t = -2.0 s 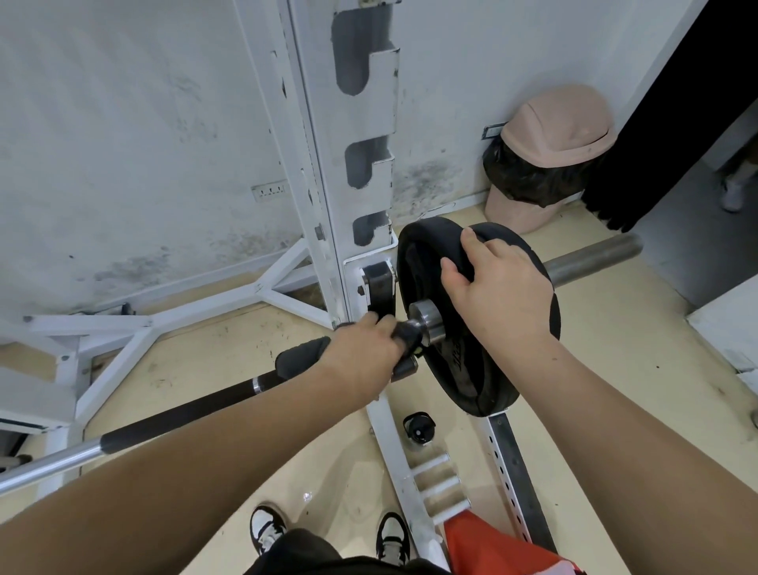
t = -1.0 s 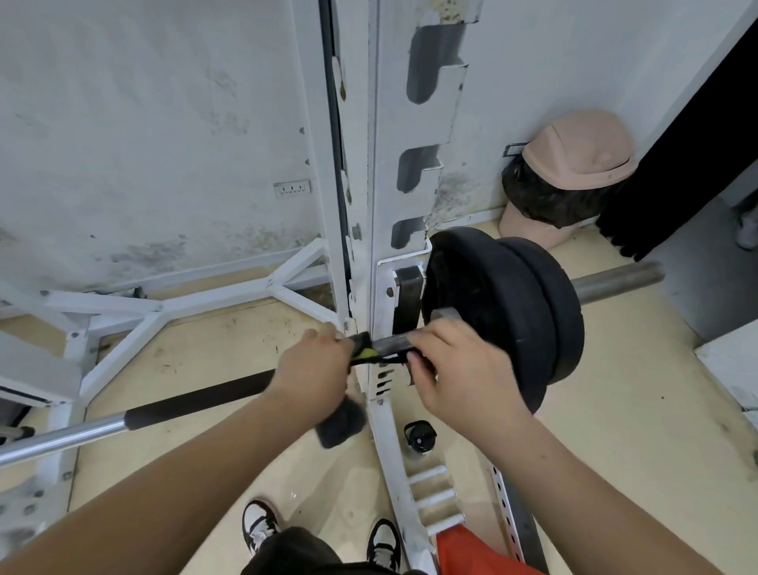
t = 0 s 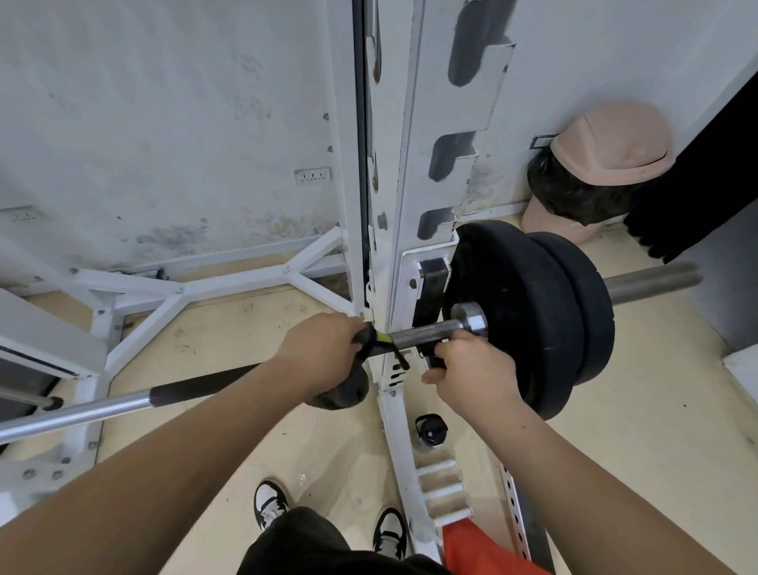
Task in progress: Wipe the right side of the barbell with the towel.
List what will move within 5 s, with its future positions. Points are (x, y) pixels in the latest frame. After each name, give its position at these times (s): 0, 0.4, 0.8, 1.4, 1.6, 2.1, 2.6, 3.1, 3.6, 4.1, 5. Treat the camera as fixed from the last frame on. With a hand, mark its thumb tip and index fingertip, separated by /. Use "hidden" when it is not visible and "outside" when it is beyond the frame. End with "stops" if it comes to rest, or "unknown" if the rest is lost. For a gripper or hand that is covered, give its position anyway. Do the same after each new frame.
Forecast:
dark grey towel: (347, 379) (345, 387) (331, 376) (396, 353) (361, 358) (319, 393) (321, 376) (311, 370) (302, 377) (177, 408) (221, 408)
left hand: (357, 336)/(359, 341) (361, 333)/(360, 336) (384, 377)/(399, 356) (353, 385)/(372, 378) (328, 382)/(348, 376) (315, 341)/(315, 342) (329, 334)/(327, 338) (327, 331)/(321, 341) (309, 339)/(307, 341) (258, 369)/(266, 361) (213, 363)/(213, 360)
right hand: (425, 363)/(439, 358) (426, 363)/(440, 359) (427, 364)/(439, 360) (427, 363)/(443, 361) (426, 366)/(445, 363) (394, 341)/(409, 341) (387, 365)/(393, 358) (383, 371)/(393, 363) (375, 348)/(389, 344) (311, 355)/(312, 343) (340, 364)/(341, 367)

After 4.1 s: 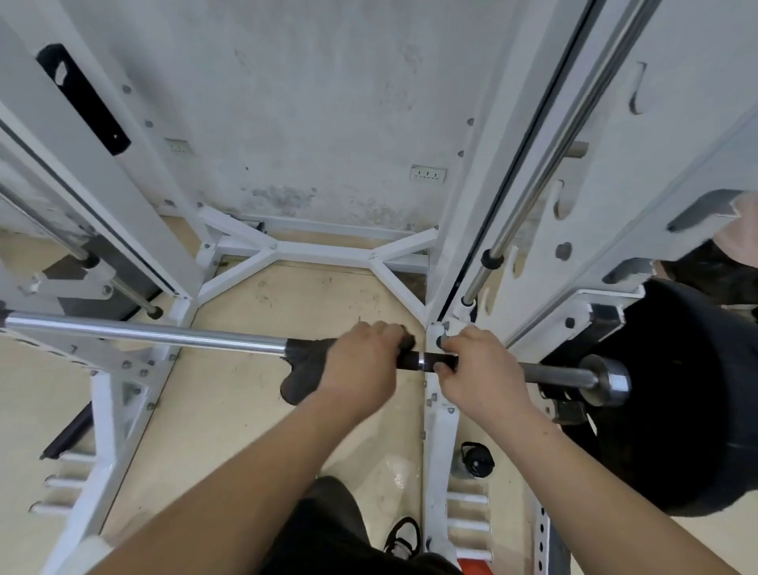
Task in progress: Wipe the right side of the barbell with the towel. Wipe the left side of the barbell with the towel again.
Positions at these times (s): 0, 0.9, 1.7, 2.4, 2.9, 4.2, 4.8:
dark grey towel: (310, 365) (345, 378) (498, 390) (388, 385) (458, 398) (468, 355) (267, 379)
left hand: (387, 354)/(395, 348) (349, 335)/(349, 331) (489, 393)/(502, 376) (357, 374)/(365, 370) (414, 372)/(415, 377) (459, 384)/(458, 363) (233, 319)/(220, 304)
right hand: (440, 358)/(440, 346) (470, 377)/(467, 379) (540, 401)/(534, 393) (444, 392)/(444, 397) (547, 416)/(549, 401) (558, 403)/(536, 390) (257, 397)/(269, 374)

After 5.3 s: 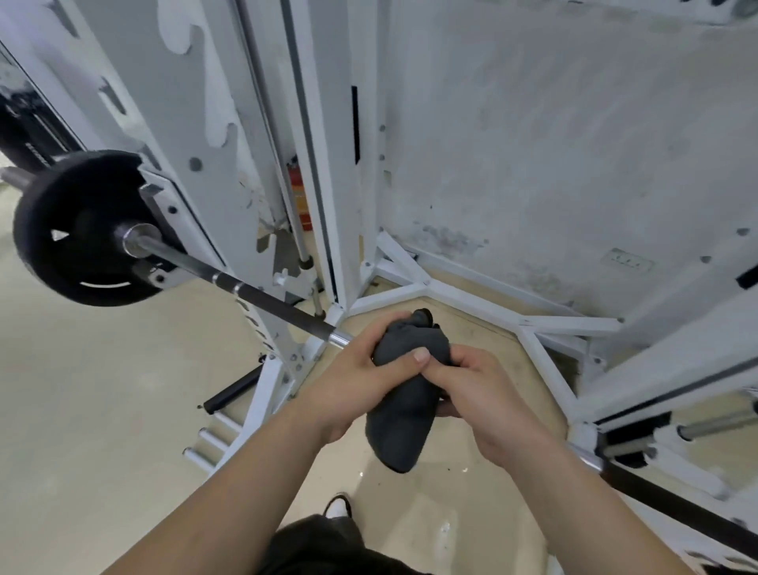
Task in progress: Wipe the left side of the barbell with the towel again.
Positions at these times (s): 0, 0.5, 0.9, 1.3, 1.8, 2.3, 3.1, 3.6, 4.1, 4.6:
dark grey towel: (406, 389) (305, 306) (295, 296) (290, 297) (277, 291) (244, 347) (277, 343) (279, 346) (296, 364) (291, 341)
left hand: (424, 346)/(415, 312) (313, 317)/(304, 285) (296, 301)/(289, 289) (291, 306)/(285, 291) (268, 302)/(266, 288) (258, 294)/(259, 281) (296, 299)/(302, 290) (293, 296)/(295, 291) (248, 343)/(255, 338) (266, 314)/(272, 313)
right hand: (412, 353)/(400, 357) (350, 329)/(347, 332) (335, 332)/(341, 340) (320, 332)/(331, 338) (307, 326)/(318, 331) (307, 326)/(315, 328) (360, 320)/(352, 332) (353, 317)/(348, 331) (327, 311)/(330, 318) (300, 310)/(304, 314)

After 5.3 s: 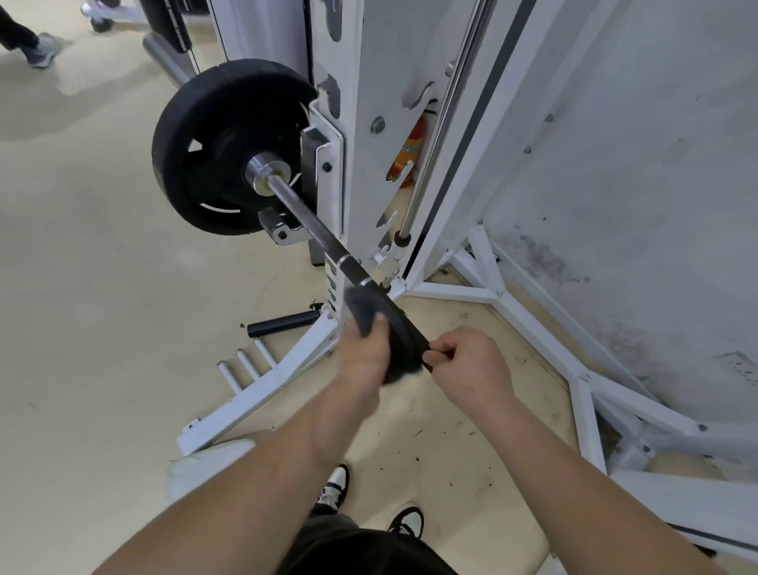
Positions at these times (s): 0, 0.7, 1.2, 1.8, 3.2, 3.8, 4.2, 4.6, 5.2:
dark grey towel: (392, 336) (413, 384) (397, 379) (356, 238) (323, 273) (334, 295) (324, 312) (351, 241) (329, 280)
left hand: (383, 318)/(391, 320) (420, 326)/(410, 321) (420, 327)/(428, 313) (343, 253)/(352, 244) (318, 251)/(324, 248) (317, 262)/(324, 254) (320, 270)/(324, 269) (354, 273)/(362, 262) (321, 239)/(326, 233)
right hand: (432, 352)/(428, 359) (485, 363)/(475, 373) (495, 356)/(488, 367) (395, 278)/(387, 285) (341, 260)/(349, 270) (340, 258)/(346, 265) (346, 255)/(347, 269) (390, 254)/(390, 273) (369, 236)/(359, 247)

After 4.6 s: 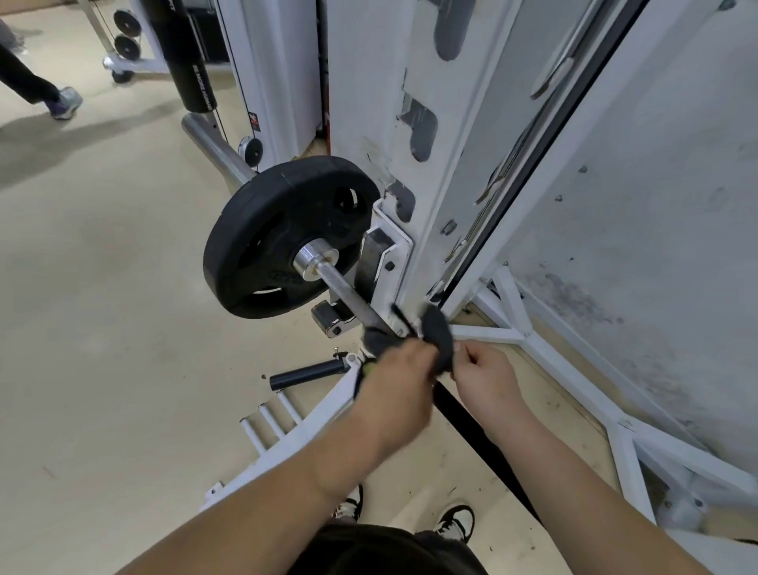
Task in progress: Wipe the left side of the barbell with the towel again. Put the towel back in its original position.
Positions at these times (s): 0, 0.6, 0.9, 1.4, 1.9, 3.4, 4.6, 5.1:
dark grey towel: (415, 340) (403, 400) (336, 277) (353, 298) (339, 352) (360, 431) (480, 559) outside
left hand: (421, 377)/(427, 363) (391, 352)/(395, 344) (333, 279)/(339, 251) (353, 303)/(347, 292) (334, 296)/(338, 287) (340, 394)/(345, 376) (468, 515)/(485, 484) outside
right hand: (459, 355)/(462, 379) (437, 338)/(427, 351) (391, 331)/(398, 342) (389, 332)/(399, 346) (387, 332)/(397, 351) (413, 355)/(418, 367) (505, 502)/(493, 472) outside

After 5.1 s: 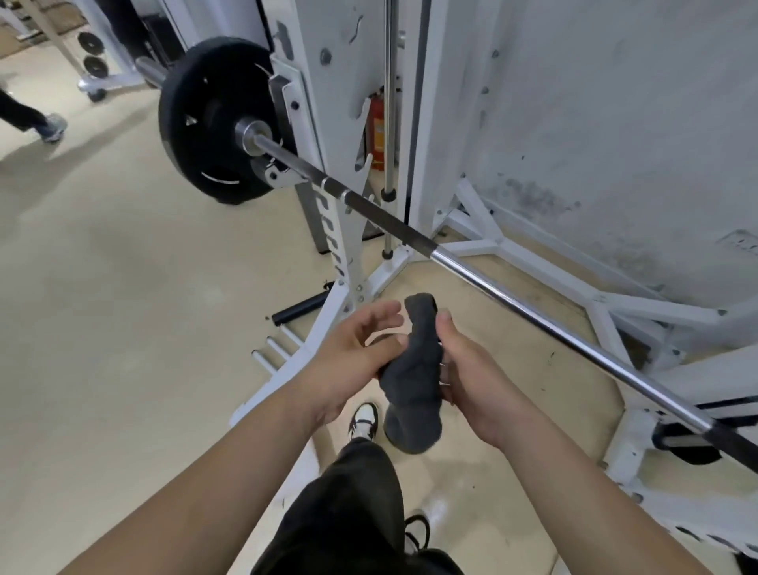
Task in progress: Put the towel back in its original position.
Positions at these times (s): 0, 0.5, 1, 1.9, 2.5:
dark grey towel: (413, 377) (359, 413) (198, 410) (249, 451) (263, 450)
left hand: (407, 343)/(400, 314) (346, 405)/(331, 392) (172, 416)/(174, 396) (246, 425)/(245, 421) (242, 469)/(249, 468)
right hand: (426, 319)/(403, 333) (378, 363)/(371, 372) (226, 385)/(219, 382) (276, 423)/(275, 419) (286, 471)/(285, 453)

